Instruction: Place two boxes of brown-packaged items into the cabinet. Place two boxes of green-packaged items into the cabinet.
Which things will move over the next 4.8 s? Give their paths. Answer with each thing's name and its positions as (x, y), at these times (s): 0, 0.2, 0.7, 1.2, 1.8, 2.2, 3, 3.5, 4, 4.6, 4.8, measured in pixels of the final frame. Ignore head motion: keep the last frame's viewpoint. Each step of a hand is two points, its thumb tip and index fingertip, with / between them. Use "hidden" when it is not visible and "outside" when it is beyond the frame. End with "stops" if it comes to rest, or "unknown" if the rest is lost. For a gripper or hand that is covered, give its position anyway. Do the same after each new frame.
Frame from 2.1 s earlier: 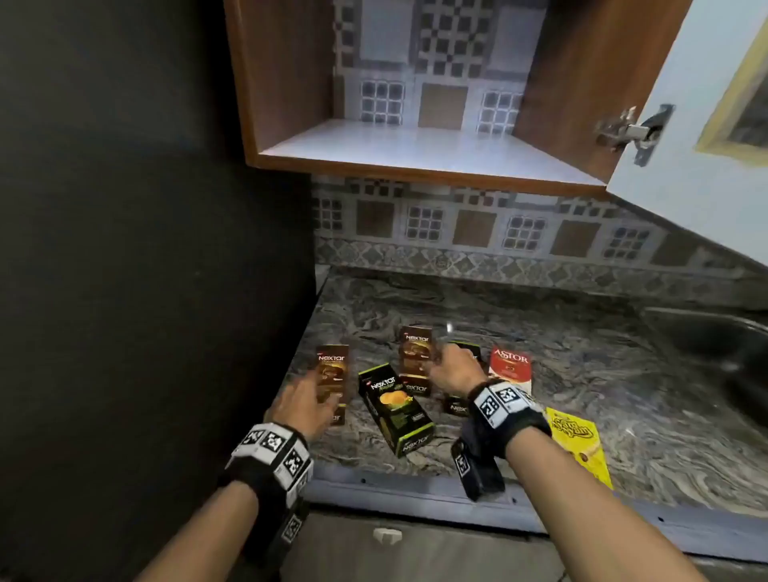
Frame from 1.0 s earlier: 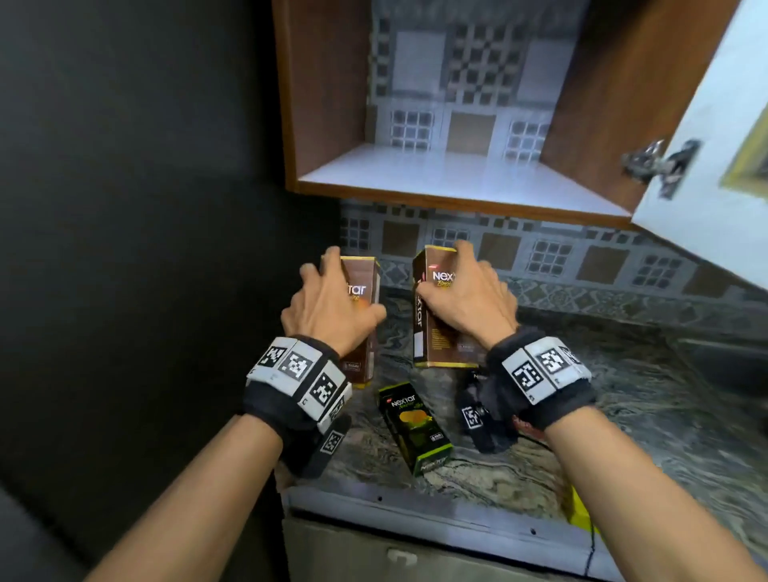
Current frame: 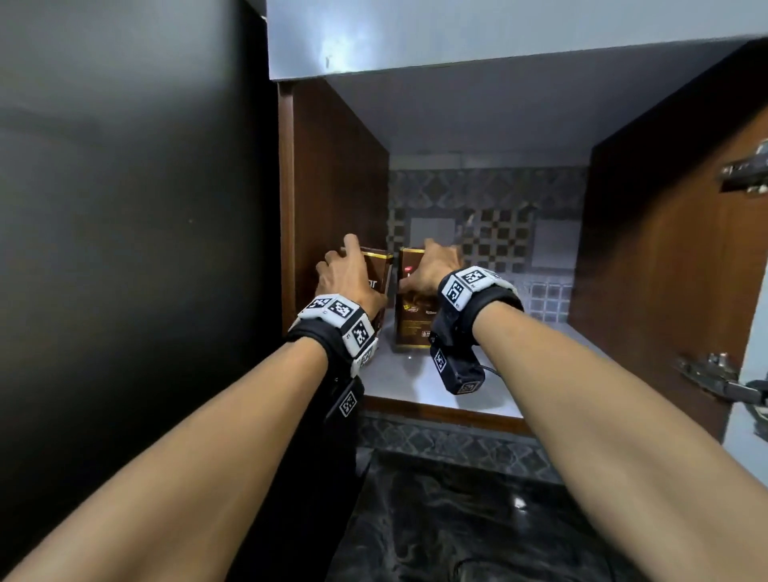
brown Nextar box: (373, 294) (371, 300) (358, 315) (357, 311) (341, 303) stops
brown Nextar box: (416, 300) (410, 305) (386, 303) (378, 299) (380, 323) (380, 323) (380, 323) hidden hidden hidden hidden
black and green Nextar box: outside outside outside outside outside outside outside (414, 315) (418, 304) (397, 313) (396, 313)
black and green Nextar box: outside outside outside outside outside outside outside (508, 314) (461, 302) (426, 306) (421, 304)
left hand: (385, 299)/(354, 251) (382, 304)/(352, 260) (368, 327)/(357, 252) (356, 309)/(358, 238) (444, 573)/(412, 526) outside (439, 580)/(396, 499) (451, 280)/(416, 235) (438, 295)/(424, 261) (409, 334)/(401, 250) (406, 333)/(400, 249)
right hand: (396, 285)/(424, 252) (391, 295)/(417, 268) (380, 308)/(398, 261) (375, 321)/(387, 313) (509, 550)/(513, 567) outside (475, 566)/(515, 499) (470, 288)/(549, 233) (444, 284)/(474, 261) (419, 307)/(429, 278) (421, 330)/(423, 318)

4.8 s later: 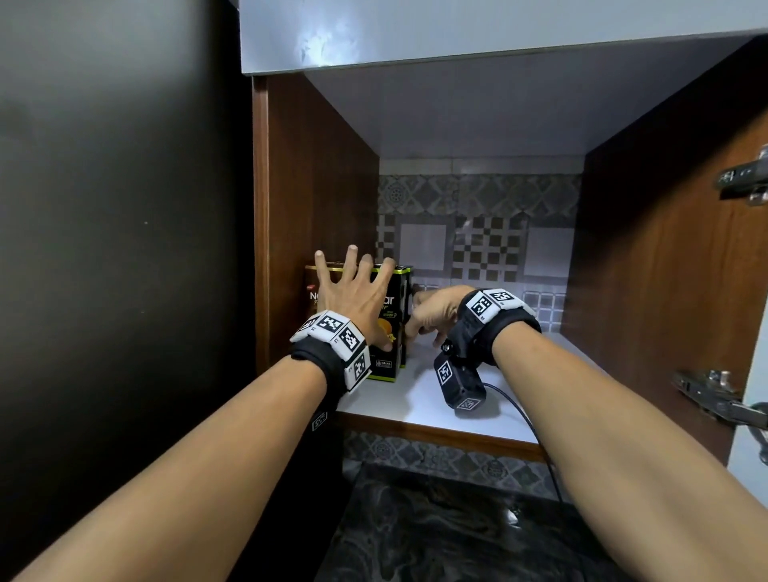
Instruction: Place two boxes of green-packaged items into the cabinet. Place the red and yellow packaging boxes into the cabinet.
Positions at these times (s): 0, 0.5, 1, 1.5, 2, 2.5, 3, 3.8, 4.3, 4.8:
red Astor box: outside outside outside outside outside outside (433, 279) (457, 330) (444, 334) (445, 332)
yellow snack box: outside outside outside outside outside outside (550, 295) (497, 324) (469, 327) (465, 322)
left hand: (391, 346)/(386, 256) (389, 342)/(386, 246) outside/(496, 526) outside outside outside/(402, 456) (476, 332)/(424, 207) (452, 357)/(452, 278) (438, 348)/(427, 274) (437, 347)/(426, 272)
right hand: (406, 342)/(409, 329) (406, 346)/(436, 294) outside/(575, 562) outside outside outside/(594, 553) (496, 245)/(558, 217) (502, 296)/(511, 280) (478, 310)/(480, 257) (474, 343)/(464, 335)

